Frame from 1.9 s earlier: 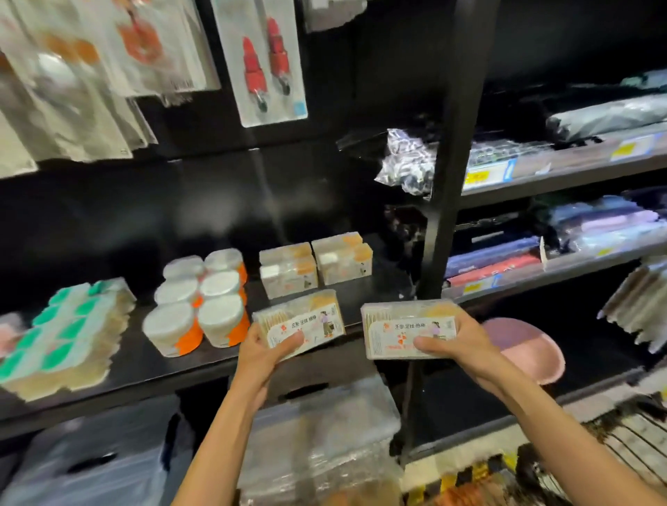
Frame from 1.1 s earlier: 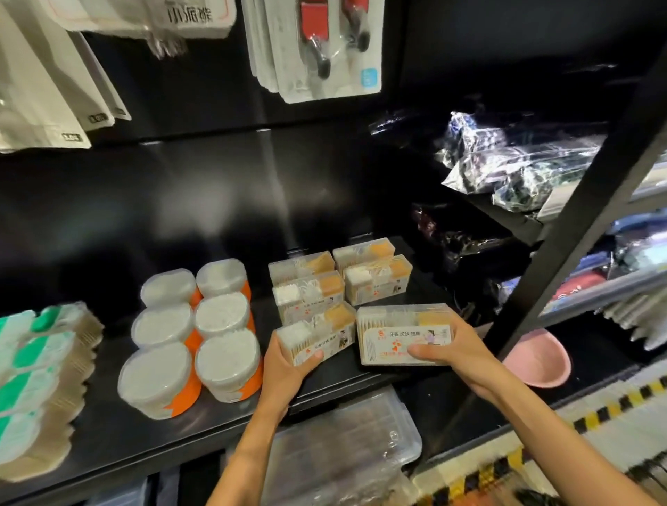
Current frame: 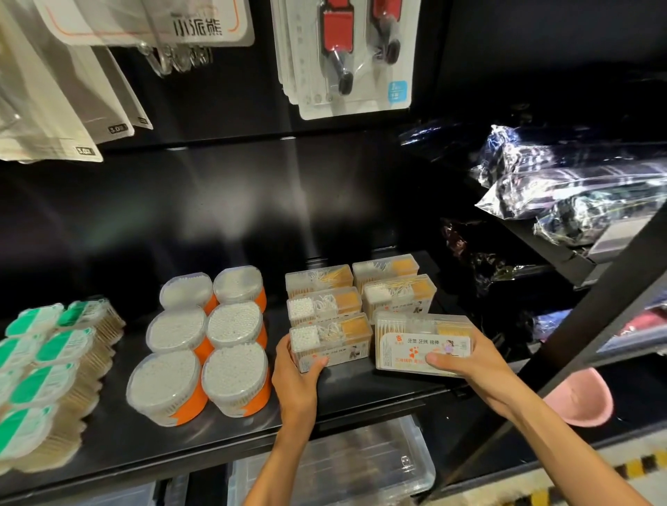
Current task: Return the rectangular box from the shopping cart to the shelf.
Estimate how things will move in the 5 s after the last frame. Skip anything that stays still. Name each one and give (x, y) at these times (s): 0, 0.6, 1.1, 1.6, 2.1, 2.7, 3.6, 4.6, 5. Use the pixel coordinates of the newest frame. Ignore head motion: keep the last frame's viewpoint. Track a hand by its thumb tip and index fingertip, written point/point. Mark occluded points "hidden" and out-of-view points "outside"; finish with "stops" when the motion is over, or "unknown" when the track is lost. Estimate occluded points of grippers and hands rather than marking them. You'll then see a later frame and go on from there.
clear rectangular swab box: (423, 343) (434, 345) (424, 342) (422, 341) (420, 336) (414, 327) stops
left hand: (325, 359)/(293, 333) (329, 381)/(294, 357) (375, 423)/(375, 395) (375, 422)/(374, 398) (372, 419)/(374, 396) (373, 422)/(374, 397) (373, 423)/(375, 398) (388, 408)/(386, 388) outside
right hand: (428, 364)/(431, 325) (438, 366)/(441, 327) (427, 363)/(435, 324) (426, 364)/(437, 329) (426, 353)/(443, 325) (423, 343)/(437, 314) (426, 346)/(436, 319) (469, 416)/(471, 388) outside

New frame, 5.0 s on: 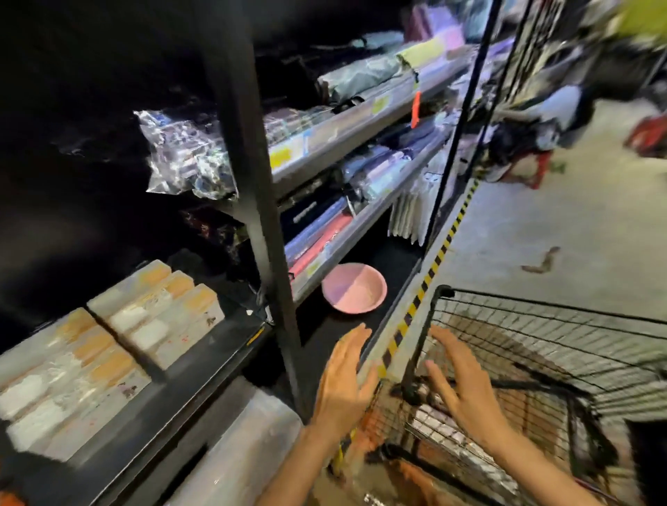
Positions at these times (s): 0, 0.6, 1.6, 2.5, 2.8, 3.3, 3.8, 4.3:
clear rectangular swab box: (432, 426) (432, 426) (441, 434) (465, 391) (469, 382) (477, 353) (477, 323) (386, 327)
clear rectangular swab box: (482, 459) (482, 459) (488, 469) (493, 480) (489, 476) (516, 411) (560, 350) (463, 309)
left hand: (377, 358)/(370, 328) (486, 359)/(473, 336) (442, 427)/(417, 404) (465, 389)/(460, 382) (468, 385)/(461, 376) (481, 356)/(471, 347) (485, 328)/(467, 313) (406, 340)/(368, 322)
right hand: (424, 361)/(427, 330) (559, 382)/(570, 364) (516, 442)/(533, 453) (503, 447)/(528, 476) (490, 455)/(509, 477) (524, 406)/(527, 408) (573, 347)/(578, 341) (484, 316)/(478, 295)

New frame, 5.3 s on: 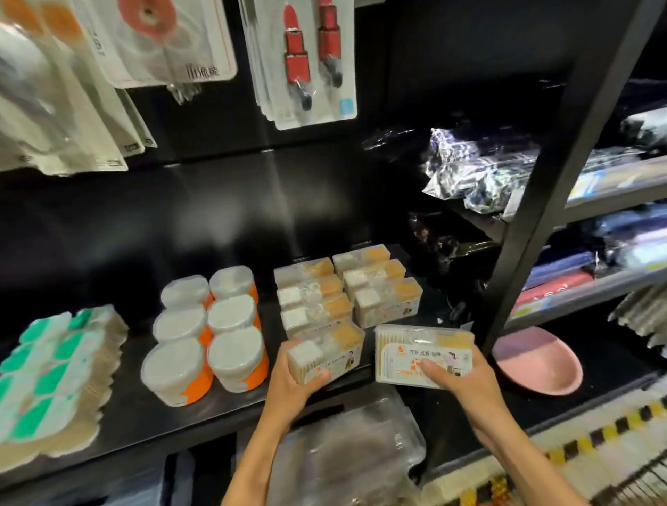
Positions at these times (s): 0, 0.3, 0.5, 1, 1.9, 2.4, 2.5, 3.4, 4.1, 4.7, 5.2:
clear rectangular swab box: (423, 356) (428, 351) (425, 353) (422, 347) (421, 340) (408, 327) (407, 329) (402, 324) stops
left hand: (331, 374)/(306, 343) (330, 368)/(306, 339) (327, 366)/(298, 345) (316, 363)/(291, 341) (306, 382)/(290, 364) (302, 392)/(292, 402) (302, 390)/(291, 404) (302, 391)/(290, 406) (297, 386)/(287, 400) (296, 387)/(289, 399) (298, 425)/(290, 399)
right hand: (423, 370)/(436, 342) (424, 361)/(438, 336) (423, 362)/(439, 338) (421, 355)/(435, 332) (421, 351)/(433, 325) (409, 344)/(423, 313) (410, 345)/(420, 315) (416, 320)/(423, 306) stops

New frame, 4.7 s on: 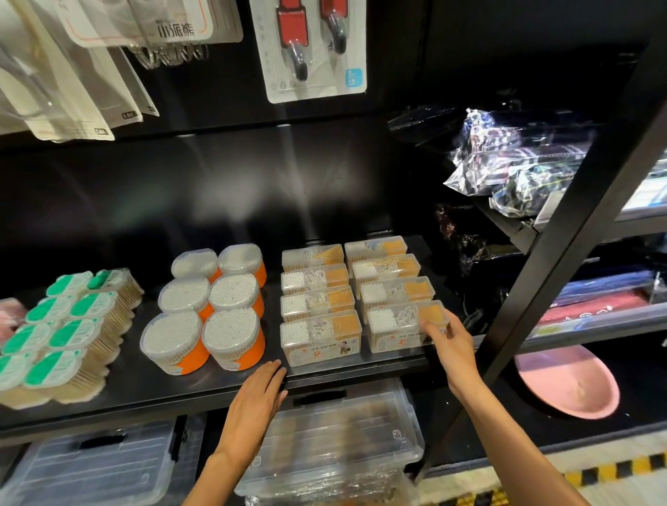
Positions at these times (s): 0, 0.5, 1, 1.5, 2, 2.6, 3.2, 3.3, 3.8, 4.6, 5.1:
round orange swab tub: (236, 294) (236, 294) (236, 294) (236, 294) (236, 294) (236, 294) (238, 295) (238, 295) (240, 295) (245, 296) (248, 300)
left hand: (283, 377)/(279, 385) (284, 413)/(279, 387) (284, 384)/(283, 360) (178, 372)/(132, 347) (185, 357)/(144, 326) (183, 361)/(143, 326) (172, 296)/(175, 289) (170, 297)/(174, 291) (170, 297)/(174, 289) (170, 295)/(170, 290) (184, 265)/(186, 265)
right hand: (422, 323)/(430, 306) (423, 322)/(430, 305) (416, 329)/(441, 298) (207, 378)/(244, 314) (202, 356)/(237, 317) (195, 355)/(253, 310) (240, 289)/(262, 280) (240, 289)/(261, 282) (239, 291)/(259, 284) (239, 287)/(264, 276) (247, 256)/(263, 265)

